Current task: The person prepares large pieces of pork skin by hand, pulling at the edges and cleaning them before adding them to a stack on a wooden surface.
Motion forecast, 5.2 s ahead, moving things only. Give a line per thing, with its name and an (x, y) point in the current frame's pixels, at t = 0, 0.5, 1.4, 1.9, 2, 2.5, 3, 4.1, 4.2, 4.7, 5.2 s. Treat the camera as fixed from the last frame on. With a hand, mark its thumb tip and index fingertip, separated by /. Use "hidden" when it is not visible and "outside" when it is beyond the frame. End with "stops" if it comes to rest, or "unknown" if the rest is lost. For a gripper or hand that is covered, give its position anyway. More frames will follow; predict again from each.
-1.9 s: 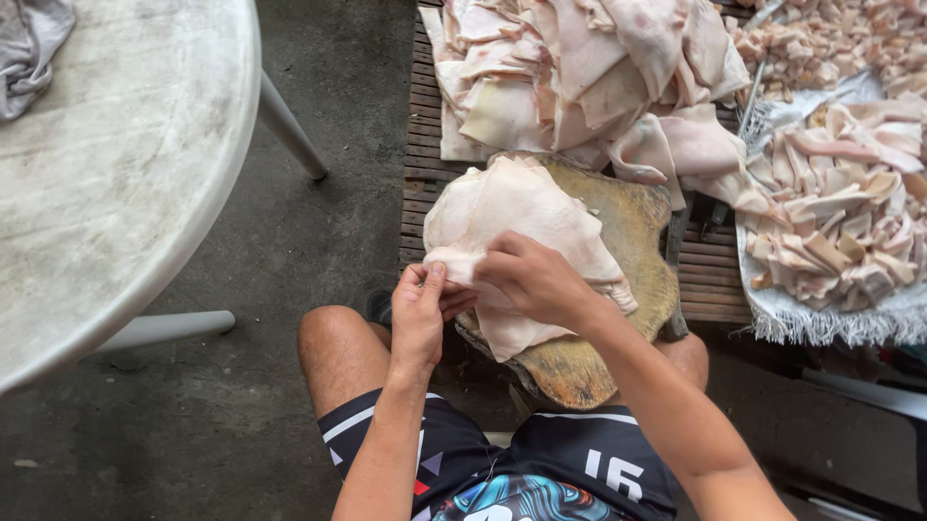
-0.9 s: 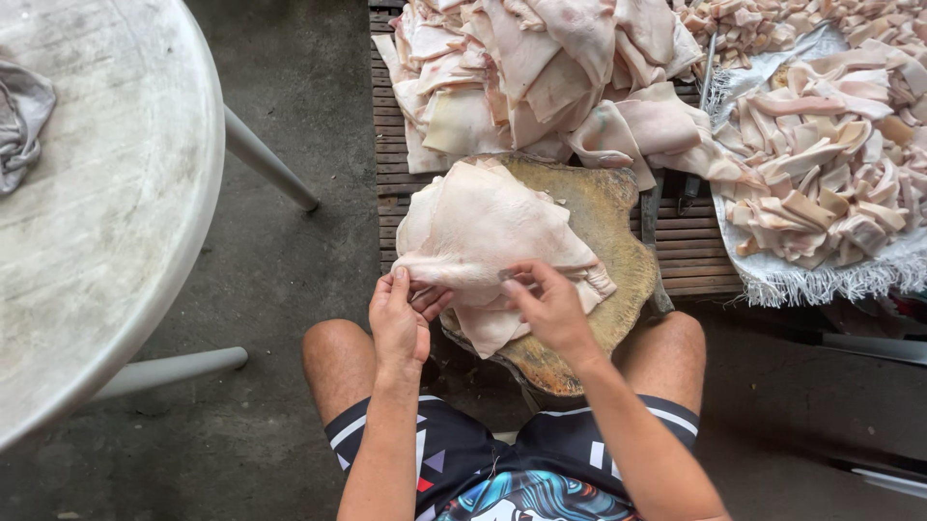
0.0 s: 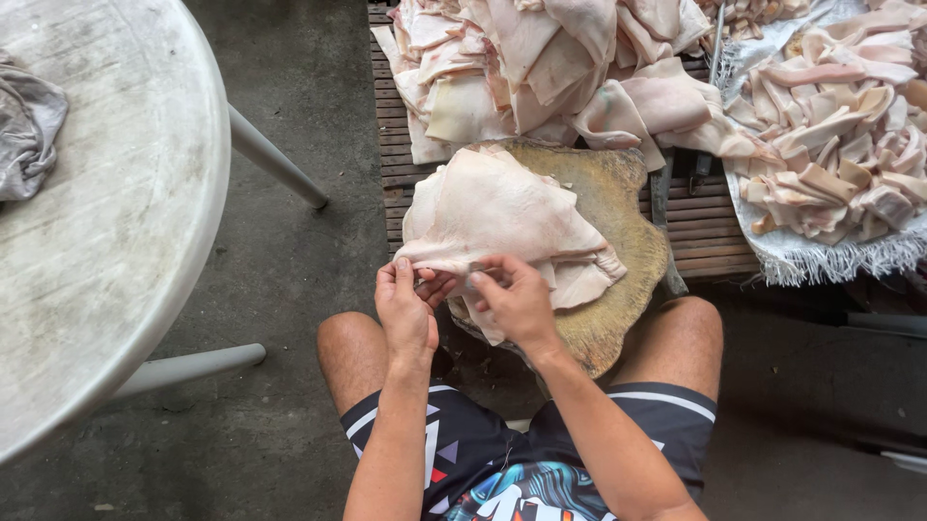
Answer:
pale pink pork skin sheet: (498, 211) (499, 216) (502, 215) (502, 216) (502, 213) (499, 215) (505, 218) (502, 223) (498, 224) (480, 224) (502, 206)
small razor blade: (477, 268) (503, 273) (467, 280) (465, 281) (461, 278) (459, 275) (473, 265) (468, 282) (496, 293) (633, 342) (674, 334)
left hand: (400, 261)/(411, 262) (453, 272)/(457, 273) (442, 270)/(438, 272) (439, 269)/(439, 270) (440, 269)/(439, 270) (440, 272)/(437, 275) (439, 275)/(436, 281) (439, 290)/(433, 288) (435, 292)/(428, 287) (482, 260)/(456, 261) (601, 158)/(588, 175)
right hand: (474, 274)/(474, 267) (503, 281)/(505, 272) (472, 286)/(471, 278) (470, 287)/(470, 278) (468, 287)/(469, 279) (467, 281)/(466, 273) (464, 276)/(463, 268) (473, 289)/(469, 277) (512, 290)/(507, 275) (640, 344)/(633, 329) (680, 341)/(674, 328)

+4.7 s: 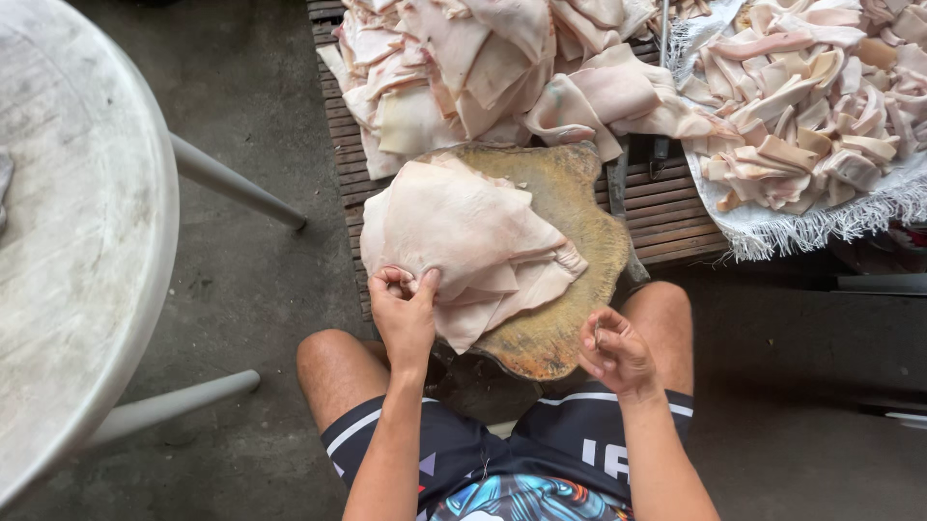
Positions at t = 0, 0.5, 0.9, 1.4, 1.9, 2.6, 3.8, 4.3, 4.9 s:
pale pink pork skin sheet: (456, 224) (472, 205) (665, 64) stops
broad wrinkled pork skin sheet: hidden (466, 210) (466, 210) (485, 218) (457, 211) (434, 227) (409, 219) (408, 218) (431, 224)
small razor blade: (597, 336) (640, 322) (652, 313) (667, 302) (637, 293) (508, 308) hidden hidden (460, 278)
left hand: (433, 271)/(408, 274) (529, 159)/(516, 178) outside (433, 272)/(416, 269) (404, 269)/(406, 270) (416, 281)/(422, 274) (382, 290)/(413, 282) stops
right hand: (604, 337)/(596, 322) (647, 329)/(640, 316) (664, 317)/(657, 305) (673, 302)/(665, 290) (647, 297)/(638, 284) (520, 312)/(507, 302) (419, 298)/(409, 305) (442, 292)/(426, 297) (464, 283)/(457, 275)

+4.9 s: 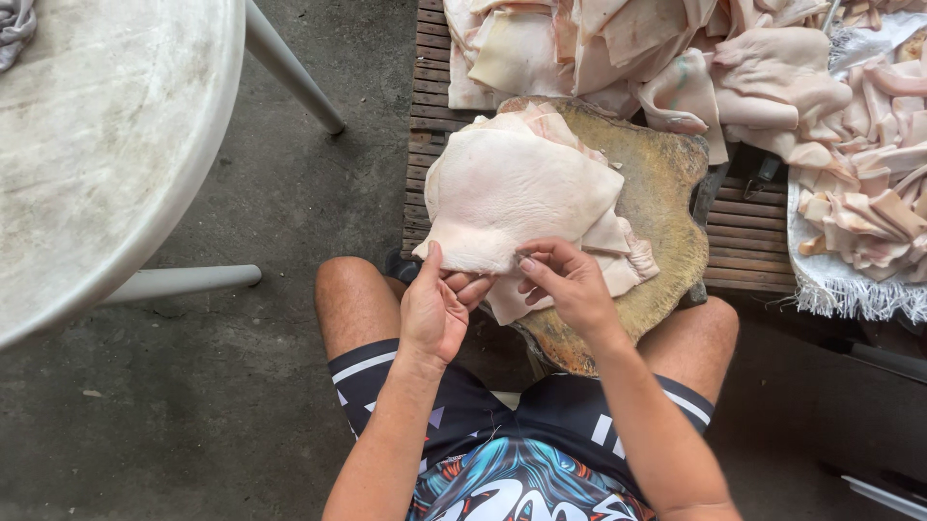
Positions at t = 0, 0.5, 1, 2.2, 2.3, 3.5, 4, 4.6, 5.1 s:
small razor blade: (520, 256) (498, 269) (541, 253) (536, 250) (536, 250) (519, 267) (518, 269) (508, 267) (507, 274)
left hand: (434, 249)/(468, 242) (449, 254)/(473, 246) (451, 257)/(471, 250) (483, 268)/(488, 254) (477, 269)/(489, 257) (485, 271)/(487, 260) (483, 274)/(486, 261) (459, 272)/(488, 267) (461, 279)/(488, 272)
right hand: (524, 263)/(517, 251) (509, 273)/(504, 260) (545, 262)/(541, 248) (518, 274)/(513, 264) (527, 267)/(523, 257) (516, 278)/(516, 267) (514, 281)/(513, 266) stops

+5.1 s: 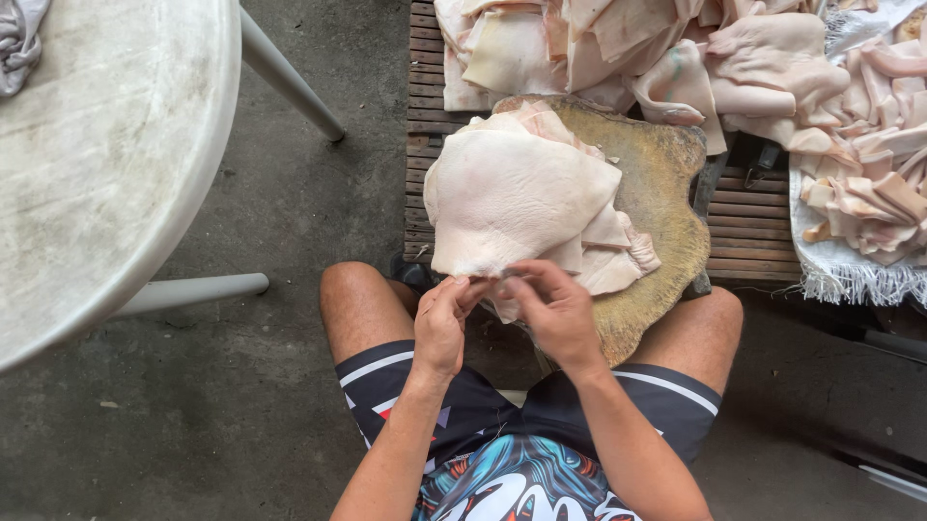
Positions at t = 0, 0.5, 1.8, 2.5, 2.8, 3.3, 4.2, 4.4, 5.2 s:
broad wrinkled pork skin sheet: (517, 192) (512, 193) (525, 197) (826, 20) stops
pork skin sheet with blue stamp: hidden hidden hidden (574, 227) (564, 197) (543, 197) (494, 179) (491, 187) (500, 195)
small razor blade: (505, 274) (560, 277) (688, 291) (767, 243) (677, 266) (630, 281) (460, 221) (460, 229) (459, 262)
left hand: (459, 280)/(487, 272) (440, 254)/(453, 247) (594, 199)/(572, 165) (528, 174)/(496, 150) (506, 200)/(492, 190) (480, 181)/(482, 192) (427, 226)/(459, 220) (428, 226)/(457, 221) (429, 238)/(455, 231)
right hand: (510, 285)/(506, 270) (562, 281)/(558, 273) (697, 294)/(693, 282) (776, 236)/(772, 224) (691, 264)/(683, 252) (640, 285)/(632, 274) (465, 230)/(458, 215) (459, 250)/(451, 237) (470, 259)/(463, 247)

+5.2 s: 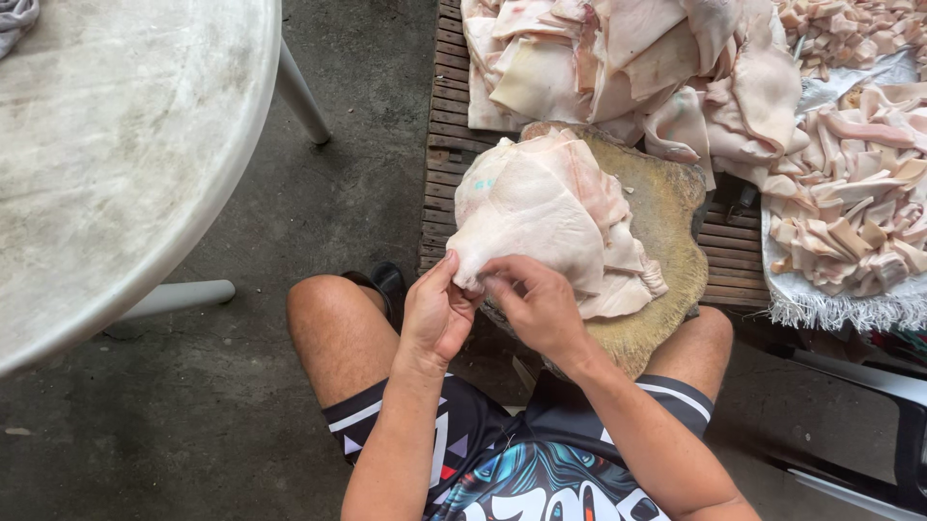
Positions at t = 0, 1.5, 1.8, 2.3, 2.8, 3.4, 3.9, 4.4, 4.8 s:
small razor blade: (484, 278) hidden hidden hidden hidden hidden hidden (534, 276) (508, 246)
right hand: (496, 276)/(488, 264) (512, 275)/(494, 268) (517, 280)/(496, 274) (519, 281)/(494, 276) (526, 288)/(505, 289) (527, 294)/(514, 288) (527, 293)/(522, 284) (539, 285)/(533, 275) (513, 250)/(503, 241)

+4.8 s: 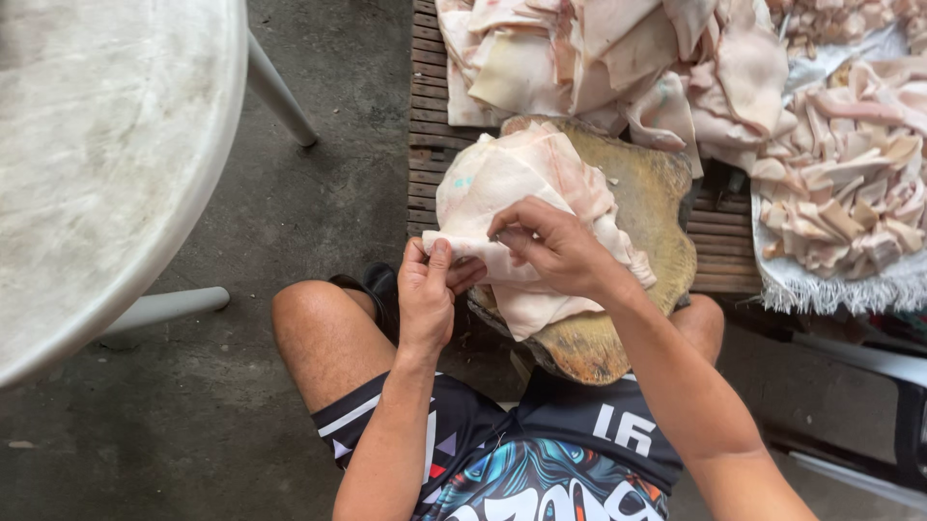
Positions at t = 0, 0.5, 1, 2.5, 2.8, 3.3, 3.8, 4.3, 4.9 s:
pork skin sheet with blue stamp: (507, 195) (501, 195) (503, 188) (509, 169) (507, 174) (506, 193) (513, 208) stops
small razor blade: (494, 236) hidden hidden hidden hidden hidden hidden (504, 245) (477, 263)
left hand: (441, 240)/(450, 245) (439, 241)/(450, 245) (437, 240)/(446, 246) (433, 240)/(446, 248) (431, 240)/(444, 248) (426, 241)/(444, 244) (424, 259)/(436, 260) stops
right hand: (499, 240)/(489, 231) (498, 254)/(476, 253) (498, 251)/(479, 250) (486, 243)/(467, 255) (489, 250)/(477, 258) (495, 268)/(476, 267) (537, 290)/(528, 280) (505, 265)/(501, 255) (487, 268)/(484, 255)

